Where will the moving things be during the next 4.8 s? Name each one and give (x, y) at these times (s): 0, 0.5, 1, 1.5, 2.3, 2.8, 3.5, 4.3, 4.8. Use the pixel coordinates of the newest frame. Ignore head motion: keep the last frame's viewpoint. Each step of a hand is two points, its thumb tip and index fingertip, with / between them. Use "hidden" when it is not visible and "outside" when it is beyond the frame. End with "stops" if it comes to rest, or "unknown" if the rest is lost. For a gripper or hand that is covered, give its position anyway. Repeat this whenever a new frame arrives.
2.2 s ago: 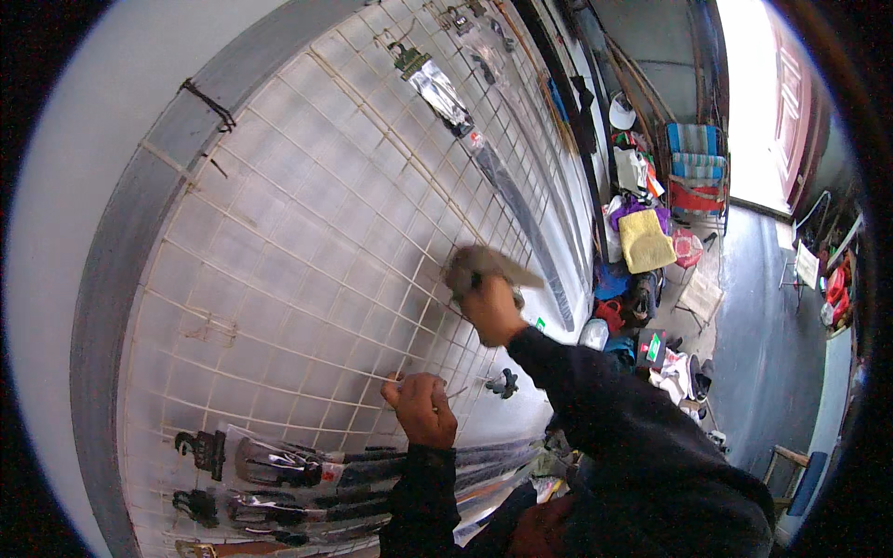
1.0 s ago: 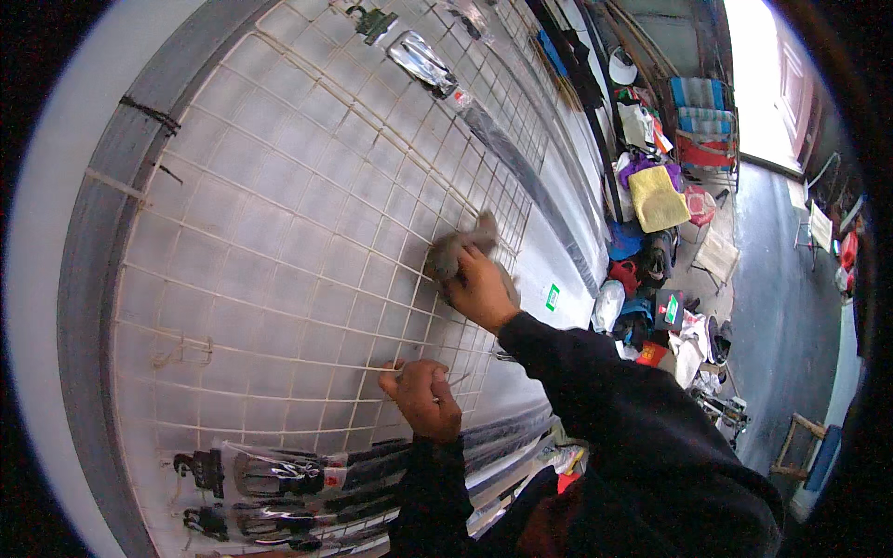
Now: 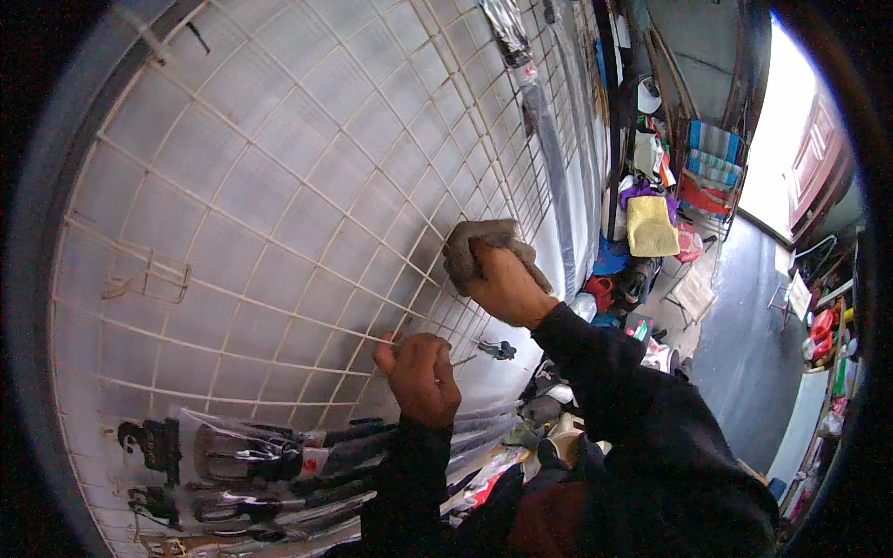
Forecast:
gray-brown cleaning rag: (483, 243) (516, 302) (502, 208) (541, 262) (511, 242) (509, 296) (498, 256) (502, 275) (494, 233)
right hand: (465, 277)/(464, 265) (533, 252)/(514, 251) (490, 231)/(488, 224) (547, 228)/(535, 232) (503, 248)/(505, 239) (517, 250)/(505, 246) (495, 264)/(500, 257) (506, 272)/(509, 273) (491, 251)/(494, 240)

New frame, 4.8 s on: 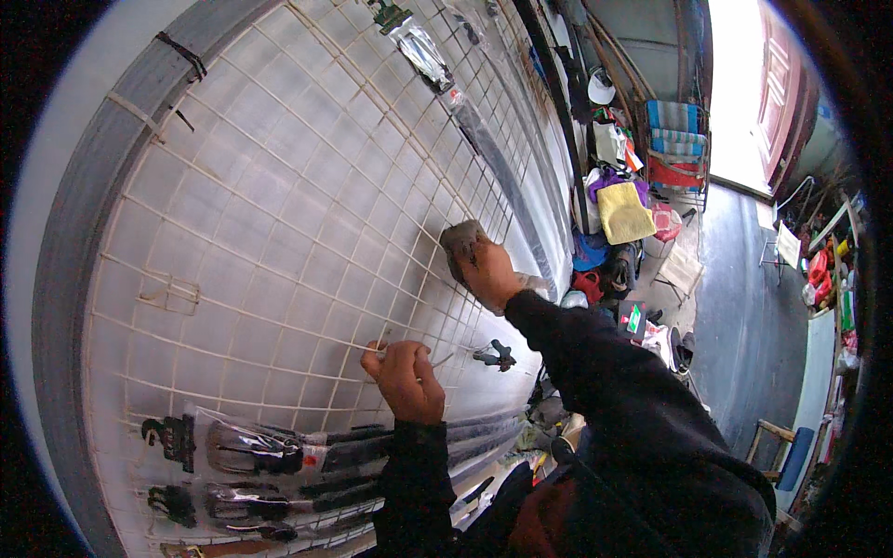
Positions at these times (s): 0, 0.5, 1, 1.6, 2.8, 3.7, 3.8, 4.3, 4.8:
gray-brown cleaning rag: (462, 246) (492, 295) (483, 311) (481, 312) (494, 304) (482, 301) (483, 298) (477, 283) (475, 299)
left hand: (419, 351)/(424, 352) (419, 352)/(423, 352) (418, 352)/(422, 351) (418, 349)/(421, 350) (431, 346)/(429, 343) stops
right hand: (462, 261)/(463, 252) (488, 293)/(487, 283) (478, 264)/(473, 269) (484, 264)/(475, 271) (504, 251)/(488, 254) (478, 281)/(485, 284) (484, 287)/(487, 288) (470, 272)/(477, 265) (469, 272)/(475, 272)

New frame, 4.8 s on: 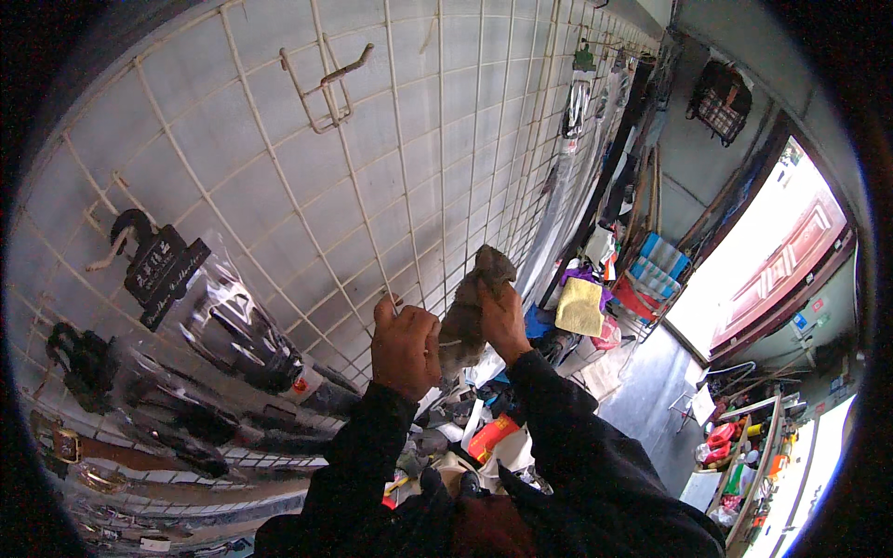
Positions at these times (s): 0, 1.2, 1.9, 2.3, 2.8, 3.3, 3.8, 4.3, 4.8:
gray-brown cleaning rag: (469, 307) (493, 276) (495, 253) (473, 283) (499, 207) (490, 251) (475, 157) (463, 297) (466, 204)
right hand: (480, 281)/(480, 285) (498, 255)/(500, 249) (494, 242)/(505, 243) (488, 250)/(492, 258) (495, 221)/(506, 225) (498, 230)/(506, 227) (489, 124)/(507, 114) (483, 266)/(493, 259) (448, 209)/(466, 183)

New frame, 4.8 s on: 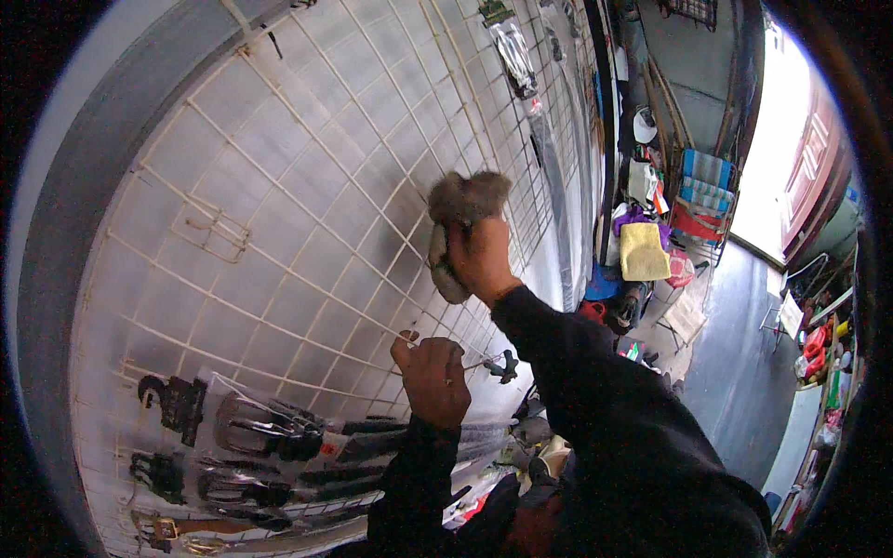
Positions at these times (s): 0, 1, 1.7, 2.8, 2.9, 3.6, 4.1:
gray-brown cleaning rag: (458, 212) (469, 289) (480, 330) (608, 419) (609, 416) (607, 431) (574, 427)
left hand: (455, 353)/(455, 352) (439, 358)/(443, 356) (436, 350)/(437, 348) (530, 427)/(541, 429) (530, 426)/(540, 428) (558, 443)/(560, 440) (578, 446)/(562, 421)
right hand: (443, 224)/(449, 192) (454, 301)/(466, 284) (483, 335)/(491, 327) (608, 444)/(608, 427) (609, 442)/(609, 422) (628, 432)/(603, 422) (598, 446)/(582, 429)

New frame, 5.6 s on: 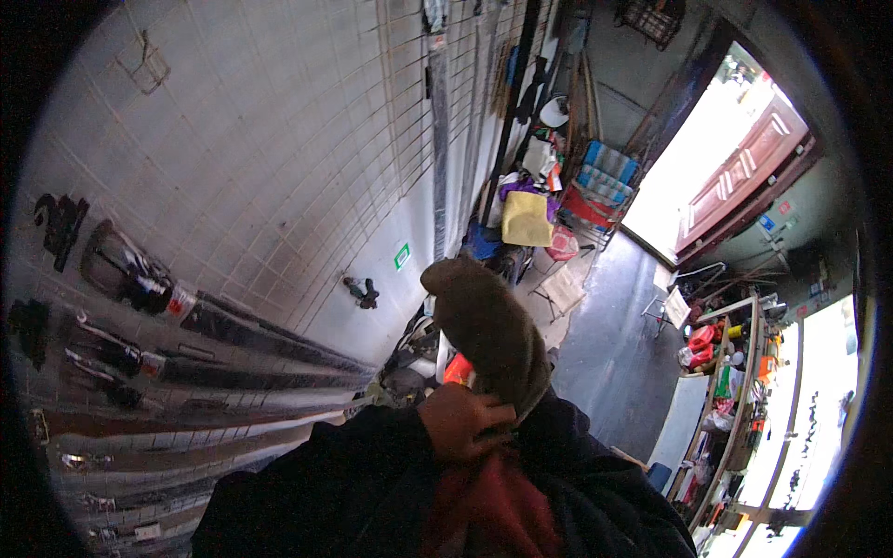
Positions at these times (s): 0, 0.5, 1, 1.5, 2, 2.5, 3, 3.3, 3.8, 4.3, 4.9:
gray-brown cleaning rag: (491, 332) (508, 332) (447, 394) (446, 381) (381, 376) (392, 340) (403, 344) (436, 338) (477, 347) (475, 333) (483, 356)
left hand: (505, 441)/(507, 419) (416, 381)/(421, 373) (415, 367)/(434, 360) (431, 369)/(434, 350) (345, 345)/(349, 322) (299, 299)/(310, 277) (337, 306)/(337, 284) (349, 296)/(366, 285) (410, 336)/(411, 325) (457, 363)/(446, 348) (488, 420)/(483, 388)
right hand: (451, 318)/(448, 302) (458, 308)/(460, 289) (468, 345)/(470, 328) (490, 331)/(469, 325) (425, 364)/(420, 347) (492, 357)/(469, 358) (471, 348)/(454, 345) (524, 329)/(494, 323) (511, 330)/(487, 318) (488, 350)/(477, 323) (499, 332)/(490, 334)

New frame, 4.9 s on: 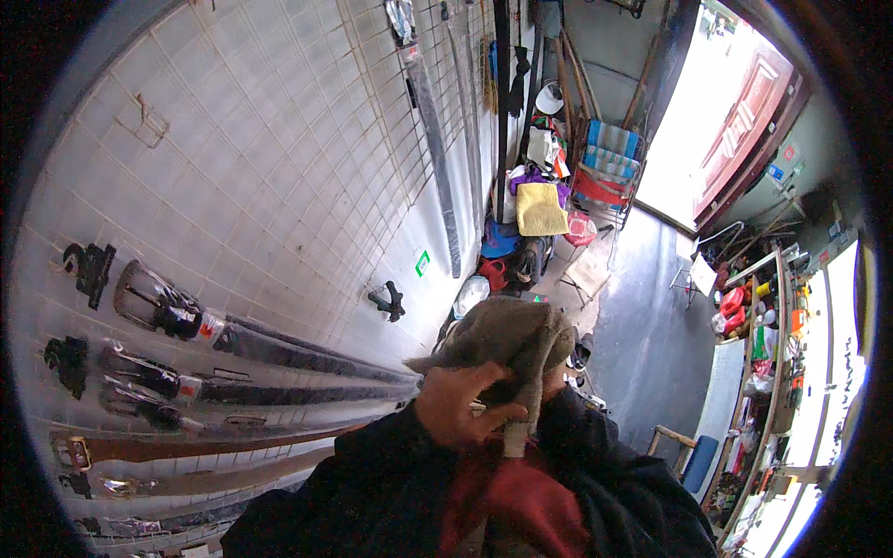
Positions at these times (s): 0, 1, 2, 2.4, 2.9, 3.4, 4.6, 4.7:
gray-brown cleaning rag: (505, 346) (506, 348) (494, 344) (438, 304) (379, 260) (375, 257) (384, 233) (390, 237)
left hand: (516, 407)/(507, 376) (473, 370)/(476, 357) (351, 287)/(355, 266) (359, 286)/(360, 273) (358, 286)/(364, 273) (356, 282)/(364, 278) (355, 289)/(362, 280) (356, 290)/(364, 281)
right hand: (519, 321)/(510, 324) (495, 343)/(490, 348) (475, 339)/(472, 332) (424, 308)/(424, 295) (392, 237)/(371, 236) (373, 241)/(372, 238) (375, 227)/(379, 221) (376, 228)/(382, 221)

